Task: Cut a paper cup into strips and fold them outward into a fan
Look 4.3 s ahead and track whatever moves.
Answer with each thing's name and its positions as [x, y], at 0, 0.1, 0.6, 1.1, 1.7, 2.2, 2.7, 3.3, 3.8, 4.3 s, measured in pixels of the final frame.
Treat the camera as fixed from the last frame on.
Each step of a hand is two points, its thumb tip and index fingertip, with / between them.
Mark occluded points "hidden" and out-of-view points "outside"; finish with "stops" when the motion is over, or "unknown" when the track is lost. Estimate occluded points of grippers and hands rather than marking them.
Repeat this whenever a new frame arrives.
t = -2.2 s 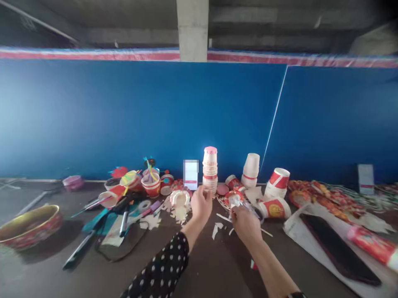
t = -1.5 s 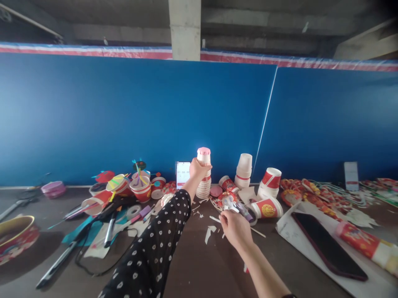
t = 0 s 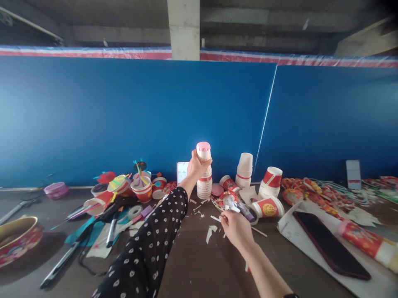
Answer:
white paper cup with red print: [204, 154] [203, 152] [207, 183] [211, 213] [210, 215] [204, 211] [200, 206] stops
pink round cap: [203, 147] [202, 144] [211, 173] [216, 204] [222, 209] [226, 203] [220, 184] [215, 190] stops
left hand: [210, 160]/[199, 152] [209, 158]/[198, 149] [214, 194]/[204, 179] [215, 227]/[207, 209] [209, 221]/[203, 208] [197, 212]/[197, 201] [196, 210]/[192, 199] [195, 209]/[192, 199] [196, 208]/[191, 198] [200, 211]/[190, 198]
right hand: [224, 216]/[222, 220] [224, 216]/[222, 219] [226, 208]/[223, 209] [220, 210]/[219, 200] [229, 206]/[226, 206] [236, 203]/[234, 202] [227, 187]/[225, 188] [218, 191]/[219, 190] [218, 191]/[217, 193] [246, 231]/[245, 231]

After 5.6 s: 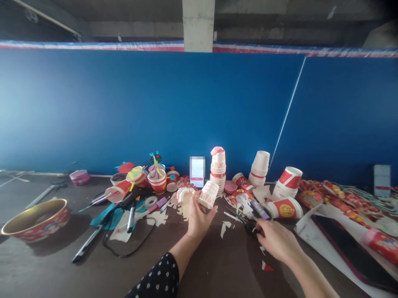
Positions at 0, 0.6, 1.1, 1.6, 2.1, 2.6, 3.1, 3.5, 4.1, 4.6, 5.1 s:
white paper cup with red print: [208, 195] [209, 195] [209, 195] [209, 195] [213, 197] [217, 199] [221, 200] [221, 202] [224, 205] [223, 207] [219, 207]
black-handled scissors: [246, 222] [246, 222] [246, 221] [248, 207] [247, 210] [234, 216] [229, 224] [229, 224] [236, 220] stops
right hand: [262, 235]/[259, 232] [257, 228]/[255, 228] [257, 230]/[251, 223] [253, 219]/[255, 216] [250, 220]/[247, 212] [236, 224]/[231, 214] [229, 228]/[225, 212] [229, 230]/[226, 214] [235, 229]/[232, 214] [234, 228]/[232, 216] [234, 224]/[241, 219]

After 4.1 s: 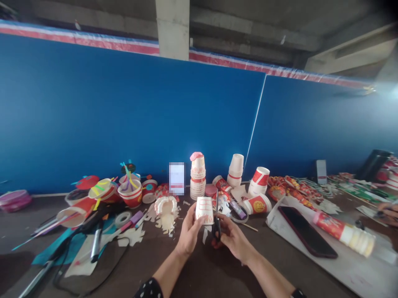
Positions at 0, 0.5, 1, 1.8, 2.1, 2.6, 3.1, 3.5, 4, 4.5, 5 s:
white paper cup with red print: [205, 210] [204, 212] [201, 212] [193, 206] [184, 204] [189, 207] [193, 208] stops
black-handled scissors: [217, 223] [216, 225] [217, 223] [214, 232] [211, 237] [211, 236] [212, 234] stops
left hand: [203, 215]/[200, 203] [203, 218]/[203, 205] [202, 219]/[202, 208] [191, 213]/[193, 201] [183, 208]/[186, 198] [187, 211]/[185, 196] [192, 212]/[191, 198] stops
right hand: [216, 233]/[213, 219] [215, 232]/[213, 220] [215, 228]/[221, 221] [214, 236]/[209, 251] [212, 241]/[214, 264] [209, 239]/[211, 262] [207, 242]/[210, 256] stops

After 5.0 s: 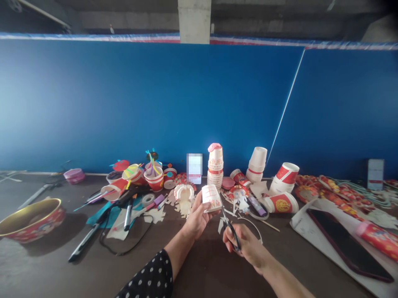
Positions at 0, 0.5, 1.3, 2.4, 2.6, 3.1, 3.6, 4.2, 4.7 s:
right hand: [224, 228]/[227, 243] [224, 227]/[227, 243] [226, 223]/[231, 242] [222, 226]/[231, 243] [225, 225]/[231, 243] [229, 222]/[230, 242] stops

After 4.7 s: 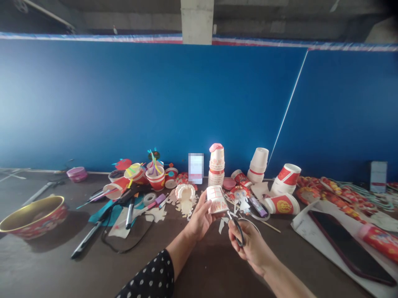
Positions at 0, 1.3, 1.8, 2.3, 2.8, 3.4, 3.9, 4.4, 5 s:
white paper cup with red print: [216, 199] [210, 197] [204, 195] [211, 199] [212, 200] stops
black-handled scissors: [234, 221] [226, 225] [220, 233] [221, 230] [222, 231] [223, 228] stops
left hand: [212, 200]/[214, 189] [200, 191]/[210, 191] [195, 189]/[205, 188] [204, 193]/[210, 193] [208, 194]/[211, 195] [210, 196]/[211, 193] [210, 197]/[212, 190] stops
right hand: [230, 219]/[232, 239] [226, 225]/[226, 245] [216, 239]/[221, 255] [214, 241]/[227, 254] [214, 240]/[227, 251] [215, 236]/[227, 251] [217, 233]/[227, 249] [218, 233]/[230, 248] [216, 234]/[224, 247]

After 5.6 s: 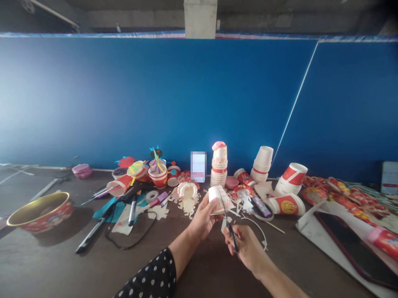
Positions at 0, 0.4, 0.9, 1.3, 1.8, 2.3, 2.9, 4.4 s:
right hand: [220, 228]/[229, 246] [219, 229]/[228, 246] [221, 227]/[229, 244] [221, 227]/[227, 244] [222, 227]/[228, 244] [221, 226]/[229, 244] [221, 224]/[231, 243] [218, 236]/[230, 250]

